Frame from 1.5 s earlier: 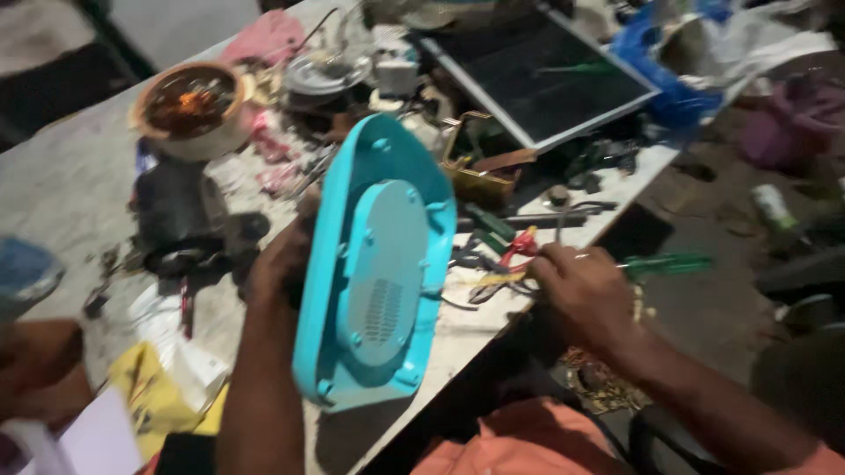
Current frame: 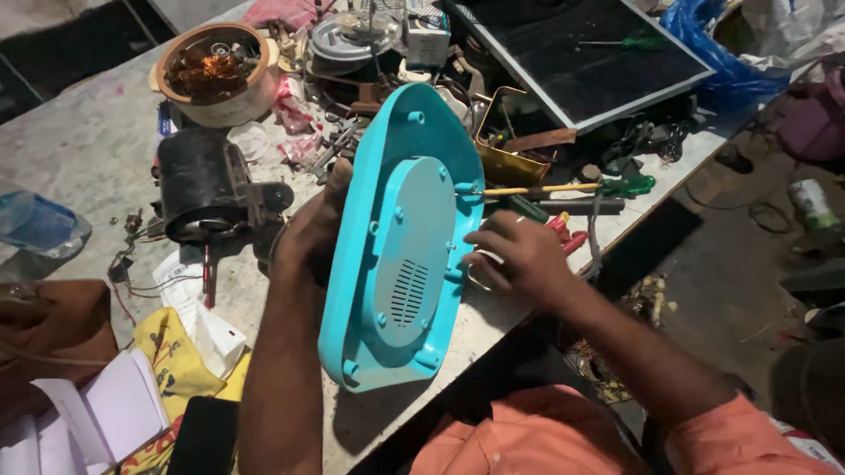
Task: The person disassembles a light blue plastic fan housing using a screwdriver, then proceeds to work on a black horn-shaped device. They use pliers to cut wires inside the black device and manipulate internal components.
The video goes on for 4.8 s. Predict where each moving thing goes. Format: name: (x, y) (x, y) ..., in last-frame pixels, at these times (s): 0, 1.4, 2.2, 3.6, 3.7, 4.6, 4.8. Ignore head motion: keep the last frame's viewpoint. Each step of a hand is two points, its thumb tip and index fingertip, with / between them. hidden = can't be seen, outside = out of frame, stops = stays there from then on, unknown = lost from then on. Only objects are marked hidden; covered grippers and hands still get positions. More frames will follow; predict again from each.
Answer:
light blue plastic fan base: (403, 240) (400, 223) (397, 217) (526, 98) (529, 94) outside outside
black horn-shaped fan stand with motor: (211, 187) (216, 191) (217, 191) (378, 225) (378, 228) (388, 240) (389, 241)
left hand: (335, 168)/(393, 184) (352, 177)/(365, 186) (341, 261)/(343, 219) (362, 264)/(339, 211) (363, 266)/(340, 212) (362, 282)/(349, 221) (373, 282)/(350, 223)
right hand: (479, 259)/(478, 238) (533, 238)/(529, 216) (394, 382)/(402, 363) (586, 130)/(556, 104) (592, 126)/(560, 98) (602, 35)/(615, 22) (586, 8)/(586, 1)

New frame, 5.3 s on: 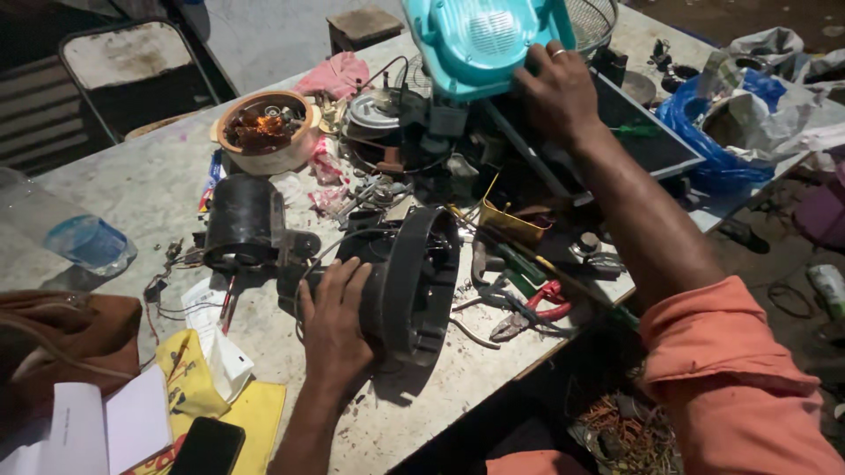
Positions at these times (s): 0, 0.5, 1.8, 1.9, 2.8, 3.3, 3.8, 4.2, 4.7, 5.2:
light blue plastic fan base: (486, 37) (514, 23) hidden hidden hidden hidden hidden (533, 71) hidden hidden
black horn-shaped fan stand with motor: (403, 286) (401, 288) (398, 292) (397, 294) (376, 275) (226, 256) (382, 278) (397, 294) (397, 314) (389, 332)
long yellow-shaft screwdriver with green handle: (561, 274) (561, 274) (561, 274) (588, 284) (538, 262) (529, 258) (539, 273) (532, 271) (567, 325) (572, 372)
left hand: (357, 322)/(365, 263) (368, 323)/(365, 265) (375, 333)/(361, 271) (376, 334)/(361, 273) (303, 294)/(312, 262) (280, 307)/(291, 277) (307, 303)/(315, 277) (345, 305)/(345, 278) (389, 362)/(369, 284) (309, 359)/(346, 298)
right hand: (518, 83)/(519, 73) (552, 5)/outside (620, 294)/(620, 270) (629, 322)/(652, 300) (561, 280)/(585, 270) (570, 277)/(589, 269) (576, 287)/(589, 281) (565, 289)/(576, 283) (623, 368)/(613, 343) (624, 433)/(622, 412)

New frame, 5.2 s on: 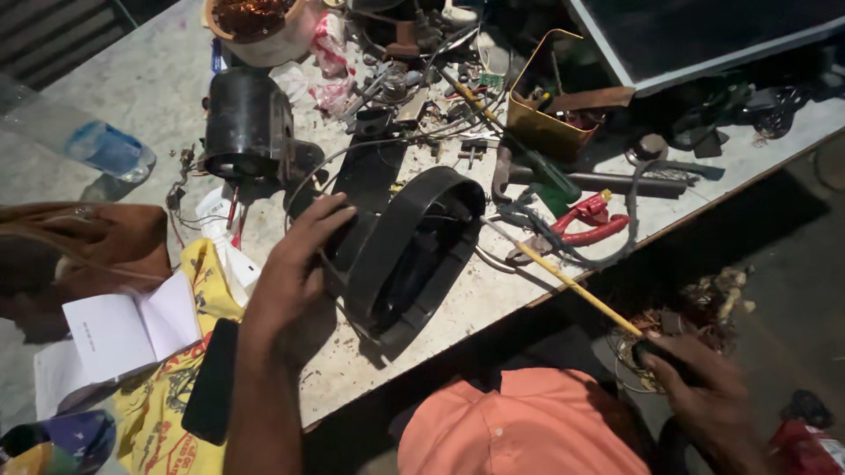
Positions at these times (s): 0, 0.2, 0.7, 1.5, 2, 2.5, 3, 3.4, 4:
black horn-shaped fan stand with motor: (399, 248) (401, 246) (397, 242) (400, 238) (398, 241) (396, 239) (409, 232) stops
long yellow-shaft screwdriver with green handle: (597, 303) (586, 308) (593, 312) (574, 285) (575, 286) (593, 301) (614, 318) (623, 316) (638, 318)
left hand: (315, 273)/(348, 213) (328, 246)/(349, 206) (469, 371)/(462, 343) (430, 268)/(423, 266) (429, 270)/(422, 265) (446, 248)/(426, 275) (469, 223)/(438, 229) (475, 226)/(447, 215) (478, 223)/(453, 211)
right hand: (654, 361)/(657, 340) (645, 359)/(646, 338) (645, 361)/(651, 335) (626, 322)/(629, 297) (626, 323)/(629, 298) (656, 353)/(664, 326) (689, 383)/(698, 360) (695, 393)/(702, 359) (721, 415)/(712, 369)

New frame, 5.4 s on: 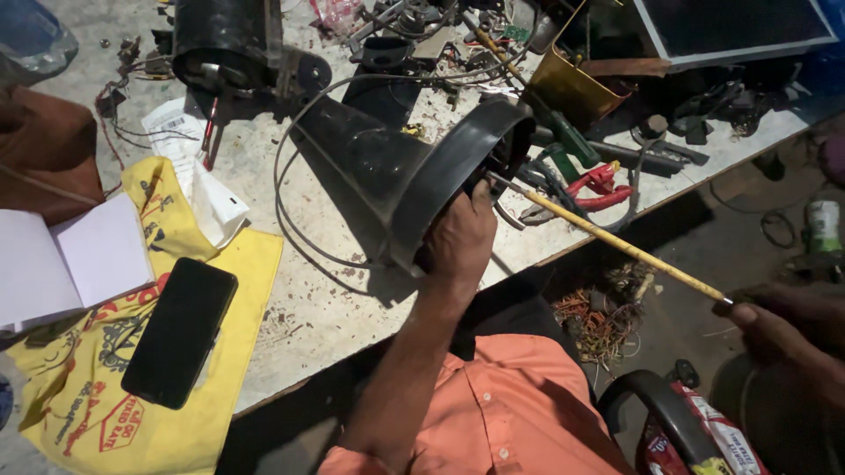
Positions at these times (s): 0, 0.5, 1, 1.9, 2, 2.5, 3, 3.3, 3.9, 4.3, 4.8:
black horn-shaped fan stand with motor: (430, 178) (428, 178) (421, 177) (384, 174) (380, 174) (383, 176) (398, 177) (405, 178) (415, 175) stops
long yellow-shaft screwdriver with green handle: (654, 261) (648, 255) (636, 254) (645, 251) (642, 252) (638, 232) (660, 226) (639, 214) (580, 159) (570, 202) (570, 202)
long thin gray cable with yellow wire end: (287, 132) (287, 132) (287, 132) (287, 132) (287, 132) (287, 132) (287, 132) (287, 132) (287, 132) (287, 132) (277, 165)
left hand: (487, 182)/(464, 171) (486, 185)/(458, 168) (481, 185)/(452, 168) (452, 183)/(423, 189) (449, 186)/(423, 202) (449, 186)/(421, 201) (465, 183)/(436, 195) (468, 190)/(443, 213) (463, 210)/(440, 181) (485, 226)/(472, 201) (466, 226)/(449, 191)
right hand: (734, 343)/(734, 321) (724, 334)/(742, 288) (709, 329)/(707, 296) (714, 296)/(735, 270) (695, 293)/(732, 276) (719, 271)/(720, 229) (684, 249)/(693, 218) (704, 256)/(699, 221) (601, 190)/(606, 168) (536, 194)/(537, 167) (502, 222)/(504, 207)

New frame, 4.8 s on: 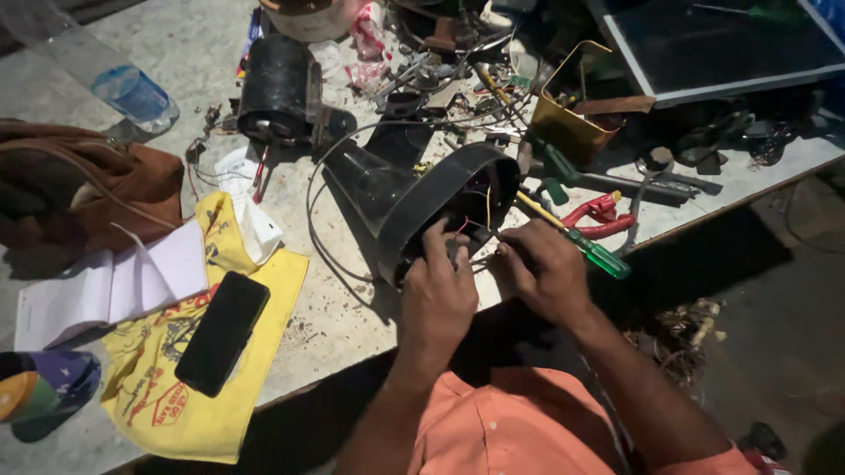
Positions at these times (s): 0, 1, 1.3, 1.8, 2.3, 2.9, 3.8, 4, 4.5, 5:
black horn-shaped fan stand with motor: (425, 207) (426, 207) (426, 207) (408, 207) (424, 206) (421, 208) (422, 178) (412, 177) (419, 188) (419, 188)
long thin gray cable with yellow wire end: (310, 198) (317, 234) (318, 232) (321, 247) (397, 326) (423, 321) (425, 321) (416, 324) (371, 311) (318, 281)
left hand: (465, 251)/(450, 219) (489, 286)/(477, 265) (489, 290)/(484, 274) (496, 171)/(490, 136) (490, 163)/(488, 133) (488, 164)/(488, 130) (425, 228)/(413, 222) (412, 224)/(406, 220) (472, 383)/(464, 356) (410, 395)/(369, 412)
right hand: (504, 249)/(505, 235) (502, 269)/(490, 258) (489, 219)/(486, 214) (495, 195)/(475, 189) (499, 254)/(489, 254) (479, 255)/(486, 231) (516, 242)/(515, 247) (549, 256)/(535, 257) (584, 301)/(560, 300) (445, 394)/(433, 357)

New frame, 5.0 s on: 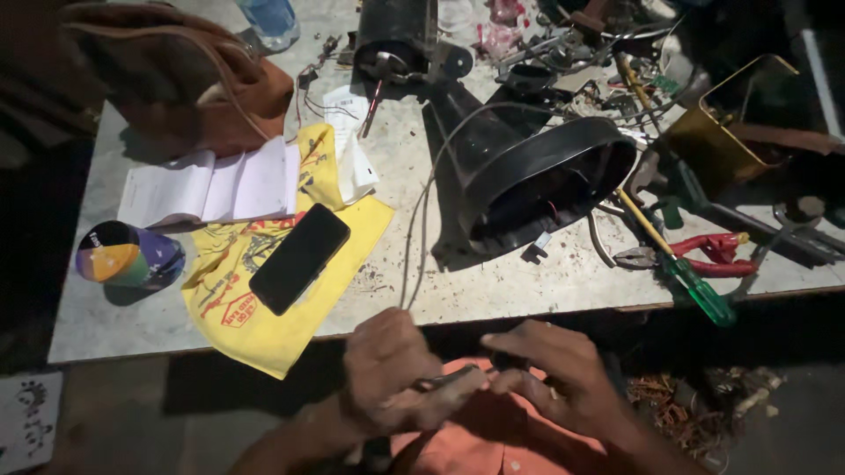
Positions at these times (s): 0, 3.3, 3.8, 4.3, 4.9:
long thin gray cable with yellow wire end: (409, 237) outside outside stops
left hand: (479, 375)/(435, 378) outside (538, 50)/(554, 11) (475, 231)/(471, 167) (561, 208)/(558, 170)
right hand: (499, 382)/(496, 343) outside outside (574, 267)/(580, 248) (607, 274)/(617, 254)

